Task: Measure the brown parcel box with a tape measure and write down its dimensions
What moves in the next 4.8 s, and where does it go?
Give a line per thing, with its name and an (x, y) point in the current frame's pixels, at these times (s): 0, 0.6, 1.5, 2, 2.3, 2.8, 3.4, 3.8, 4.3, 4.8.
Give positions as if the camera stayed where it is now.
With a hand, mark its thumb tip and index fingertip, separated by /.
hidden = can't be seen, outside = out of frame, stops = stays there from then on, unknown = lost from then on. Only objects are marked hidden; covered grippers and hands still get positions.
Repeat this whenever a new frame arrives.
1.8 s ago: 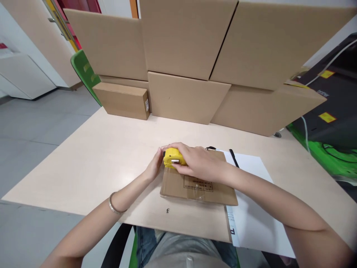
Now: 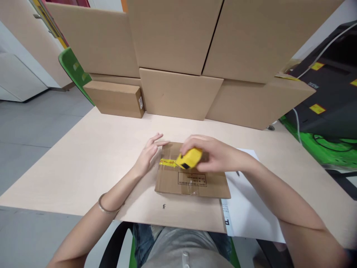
brown parcel box with yellow tape: (191, 174) (191, 174) (191, 174) (191, 174) (191, 174) (189, 166) (198, 162) (196, 167) (197, 162) (195, 161)
yellow tape measure: (190, 159) (220, 188) (210, 133) (213, 141) (226, 189) (238, 159) (226, 145) (171, 141) (257, 152) (233, 144)
left hand: (158, 146)/(168, 145) (202, 211)/(203, 203) (207, 215)/(217, 195) (206, 215)/(217, 196) (200, 214)/(200, 192) (163, 146)/(170, 143) (168, 182)/(153, 137) (167, 183)/(148, 138) (166, 179)/(165, 147) (166, 178)/(164, 147)
right hand: (197, 164)/(183, 157) (231, 188)/(215, 189) (216, 133)/(207, 132) (218, 147)/(209, 141) (242, 192)/(226, 184) (236, 162)/(232, 164) (225, 155)/(224, 137) (169, 149)/(167, 139) (256, 161)/(251, 147) (236, 155)/(232, 141)

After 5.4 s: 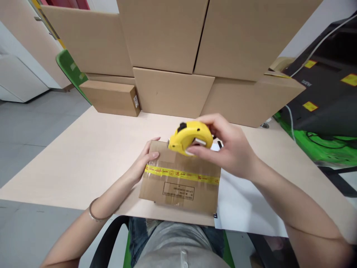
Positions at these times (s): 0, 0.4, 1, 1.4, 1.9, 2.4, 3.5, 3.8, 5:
brown parcel box with yellow tape: (181, 177) (182, 167) (184, 164) stops
yellow tape measure: (191, 138) (187, 170) (185, 164) stops
black pen: (225, 158) (225, 158) (223, 153) (239, 136) (233, 146) (235, 146) (232, 147) (232, 146) (222, 154)
left hand: (157, 154)/(158, 137) (164, 147)/(165, 144) (163, 146)/(162, 144) (164, 144)/(165, 143) (165, 142)/(166, 141) (164, 142)/(166, 142) (164, 142)/(166, 142) (164, 142)/(166, 143) (162, 143)/(162, 134)
right hand: (181, 146)/(185, 124) (186, 168)/(188, 161) (220, 155)/(231, 165) (220, 145)/(228, 152) (209, 155)/(217, 156) (210, 155)/(218, 156) (209, 157)/(217, 157) (210, 157)/(217, 157) (224, 148)/(227, 153)

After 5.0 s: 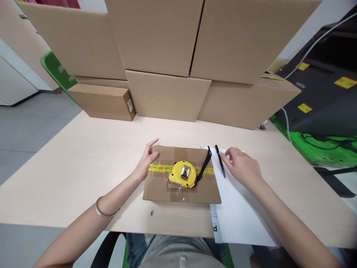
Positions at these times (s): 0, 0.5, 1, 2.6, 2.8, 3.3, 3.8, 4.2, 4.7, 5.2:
yellow tape measure: (184, 173) (180, 180) (155, 159) (166, 159) (207, 182) (207, 189) (200, 137) (200, 137) (214, 183) (231, 162)
left hand: (158, 151)/(158, 141) (156, 152)/(162, 155) (150, 147)/(154, 153) (150, 143)/(157, 148) (149, 156)/(160, 152) (194, 221)/(195, 197) (198, 221)/(208, 202) (199, 225)/(207, 201) (173, 207)/(176, 181) (149, 154)/(158, 144)
right hand: (222, 154)/(225, 159) (179, 197)/(178, 170) (153, 169)/(153, 158) (170, 168)/(165, 160) (214, 189)/(199, 181) (213, 194)/(199, 187) (202, 145)/(193, 137) (204, 144)/(195, 137) (220, 195)/(214, 182) (231, 162)/(229, 172)

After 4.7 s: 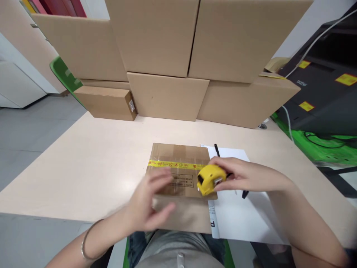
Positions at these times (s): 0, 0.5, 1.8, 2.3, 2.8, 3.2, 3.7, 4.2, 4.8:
brown parcel box with yellow tape: (180, 169) (176, 167) (180, 168) (181, 166) (181, 166) (182, 172) (175, 165) (176, 161) (176, 160)
yellow tape measure: (211, 179) (229, 159) (175, 151) (196, 149) (219, 147) (150, 149) (178, 150) (180, 162) (179, 163)
black pen: (218, 152) (218, 152) (218, 152) (218, 152) (218, 152) (218, 152) (218, 152) (218, 152) (226, 144)
left hand: (170, 199)/(173, 174) (149, 151)/(158, 142) (152, 188)/(145, 151) (151, 187)/(146, 153) (152, 186)/(145, 153) (152, 187)/(137, 148) (152, 150)/(151, 141) (153, 146)/(157, 140) (152, 147)/(155, 141)
right hand: (216, 189)/(211, 178) (228, 159)/(227, 169) (170, 161)/(179, 154) unknown

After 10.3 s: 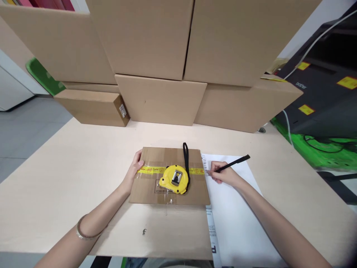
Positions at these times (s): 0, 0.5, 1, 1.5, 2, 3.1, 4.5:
brown parcel box with yellow tape: (170, 176) (170, 178) (168, 183) (159, 189) stops
yellow tape measure: (175, 179) (175, 179) (175, 179) (173, 184) (145, 161) (227, 170) (198, 207)
black pen: (230, 165) (219, 155) (214, 171) (205, 165) stops
left hand: (145, 158)/(148, 151) (144, 159)/(148, 150) (144, 159)/(145, 143) (134, 153)/(153, 158) (128, 151)/(151, 151) (144, 160)/(154, 157) (178, 226)/(178, 201)
right hand: (206, 172)/(216, 175) (209, 166)/(220, 174) (214, 167)/(221, 177) (169, 200)/(172, 173) (136, 174)/(140, 159) (222, 180)/(219, 170) (203, 213)/(190, 211)

